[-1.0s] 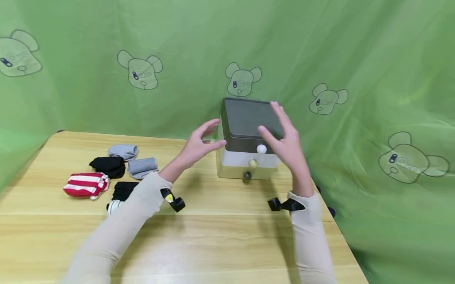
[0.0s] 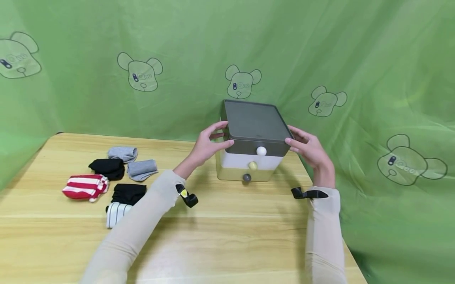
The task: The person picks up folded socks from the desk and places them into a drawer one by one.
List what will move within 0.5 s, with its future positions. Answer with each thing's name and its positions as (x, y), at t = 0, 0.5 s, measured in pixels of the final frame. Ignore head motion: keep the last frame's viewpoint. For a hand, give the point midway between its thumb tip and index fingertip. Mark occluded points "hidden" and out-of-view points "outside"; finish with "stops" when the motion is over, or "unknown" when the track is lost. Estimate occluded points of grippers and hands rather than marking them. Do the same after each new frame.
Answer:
three-drawer storage box: (252, 140) (242, 141)
left hand: (241, 132) (227, 133)
right hand: (297, 134) (287, 135)

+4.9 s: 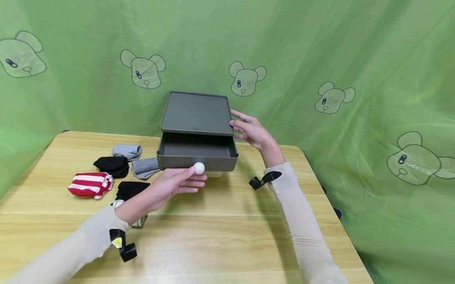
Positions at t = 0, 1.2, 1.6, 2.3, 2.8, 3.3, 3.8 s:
white sock with thin black stripes: (135, 219) (135, 219) (135, 219) (130, 213) (129, 215) (124, 196) (160, 147)
left hand: (211, 170) (208, 200) (172, 201) (153, 213) (150, 212) (146, 189) (174, 137)

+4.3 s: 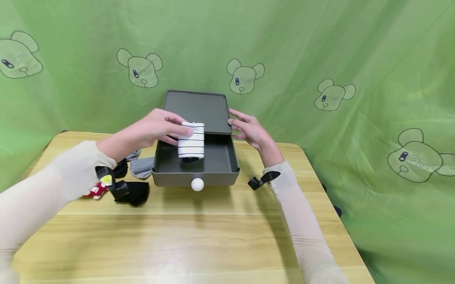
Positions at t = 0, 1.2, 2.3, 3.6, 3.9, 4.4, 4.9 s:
white sock with thin black stripes: (191, 141) (221, 156) stops
left hand: (202, 131) (228, 148) (217, 136) (134, 157) (142, 171) (146, 185) (147, 194)

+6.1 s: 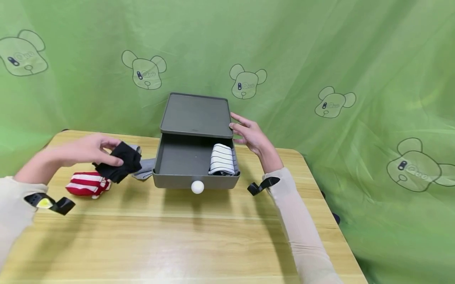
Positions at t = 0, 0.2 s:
folded black sock: (119, 162) (123, 147)
left hand: (137, 159) (139, 143)

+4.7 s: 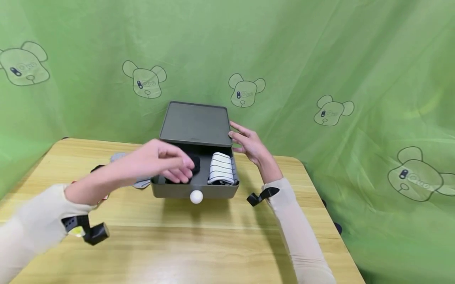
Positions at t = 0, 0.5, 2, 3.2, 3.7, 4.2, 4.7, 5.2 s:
dark gray drawer with white knob: (195, 174) (195, 174) (196, 164) (196, 151) stops
white drawer with yellow knob: hidden hidden hidden (209, 168) (209, 168) (194, 167) (194, 167) (194, 174)
left hand: (202, 168) (210, 217) (211, 183) (210, 158) (210, 160) (208, 175) (208, 171) (209, 183)

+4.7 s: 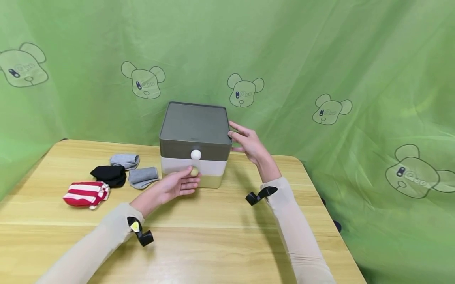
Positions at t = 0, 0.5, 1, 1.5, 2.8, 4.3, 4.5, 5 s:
white drawer with yellow knob: (194, 167) (193, 174) (193, 180) (192, 186) stops
left hand: (208, 171) (209, 183) (207, 199) (205, 211) (194, 221) (101, 166) (106, 175) (109, 177)

